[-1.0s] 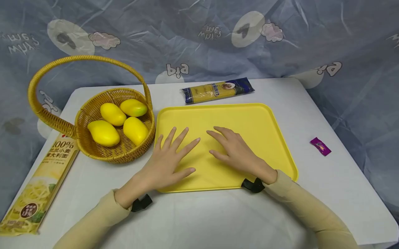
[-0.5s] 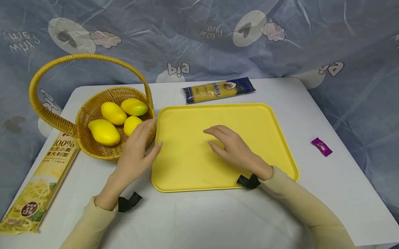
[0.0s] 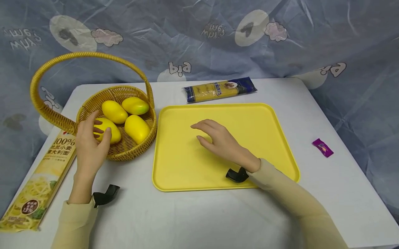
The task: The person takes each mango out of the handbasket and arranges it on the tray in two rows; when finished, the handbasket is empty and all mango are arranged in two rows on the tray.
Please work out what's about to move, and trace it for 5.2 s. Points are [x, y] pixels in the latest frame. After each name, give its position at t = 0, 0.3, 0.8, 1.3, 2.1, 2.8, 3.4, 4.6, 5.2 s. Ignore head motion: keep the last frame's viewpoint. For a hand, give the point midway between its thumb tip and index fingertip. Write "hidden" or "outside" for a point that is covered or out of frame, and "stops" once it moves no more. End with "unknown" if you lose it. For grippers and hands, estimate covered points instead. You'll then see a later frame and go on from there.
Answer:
yellow mango: [137, 129] [137, 129] [137, 129] [137, 129] [133, 132] [128, 128] [133, 121] [184, 118] [201, 117]
left hand: [107, 119] [93, 122] [90, 127] stops
right hand: [199, 132] [189, 128] [168, 119] [139, 116] [126, 128] [121, 122] [129, 116] [184, 113] [202, 109]

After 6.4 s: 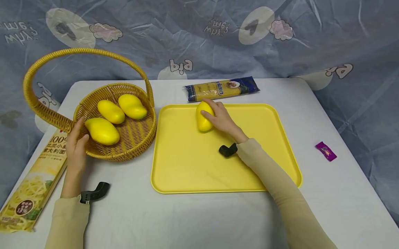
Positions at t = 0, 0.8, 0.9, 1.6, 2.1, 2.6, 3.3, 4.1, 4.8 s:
right hand: [207, 105] [210, 104] [210, 103] [193, 105] [153, 113] [122, 116] [109, 125] [94, 131] [99, 136]

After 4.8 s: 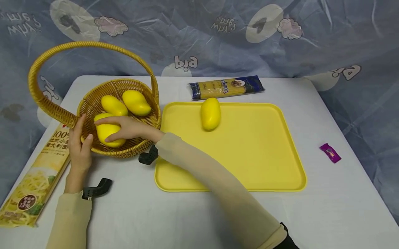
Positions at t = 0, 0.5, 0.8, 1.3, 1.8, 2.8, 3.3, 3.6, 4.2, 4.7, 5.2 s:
yellow mango: [110, 130] [118, 122] [129, 121] [160, 121] [191, 119] [237, 109] [243, 110] [243, 111] [240, 113] stops
right hand: [104, 133] [114, 124] [125, 123] [159, 125] [191, 123] [238, 111] [243, 109] [244, 109] [241, 110] [243, 109] [244, 109]

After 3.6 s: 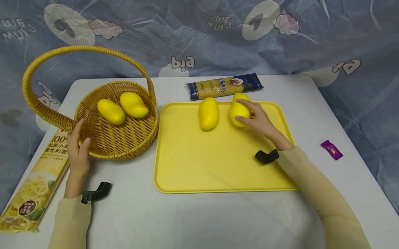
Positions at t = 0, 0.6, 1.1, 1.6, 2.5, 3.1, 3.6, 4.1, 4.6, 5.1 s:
right hand: [242, 108] [239, 109] [241, 108] [242, 107] [242, 105] [247, 103] [242, 98] [215, 100] [177, 104] [139, 96]

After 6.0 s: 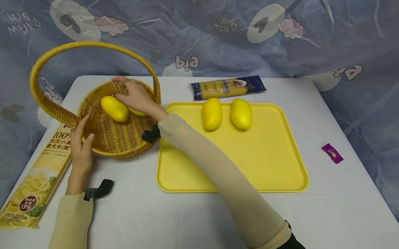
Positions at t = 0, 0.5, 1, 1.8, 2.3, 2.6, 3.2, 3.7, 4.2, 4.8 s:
yellow mango: [115, 109] [115, 109] [114, 108] [116, 108] [118, 109] [131, 112] [156, 126] [181, 132] [200, 141] [209, 150]
right hand: [118, 87] [108, 95] [105, 107] [111, 111] [116, 113] [131, 117] [160, 131] [186, 137] [203, 145] [212, 154]

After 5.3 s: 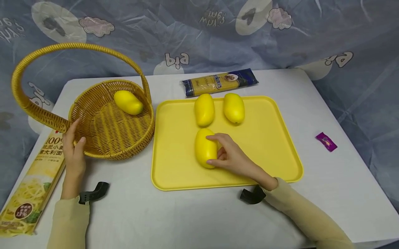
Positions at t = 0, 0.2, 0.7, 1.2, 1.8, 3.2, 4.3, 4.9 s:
yellow mango: [206, 148] [207, 148] [209, 148] [210, 147] [210, 148] [209, 159] stops
right hand: [211, 150] [213, 151] [214, 150] [215, 149] [218, 147] [183, 127] [142, 110] [123, 98]

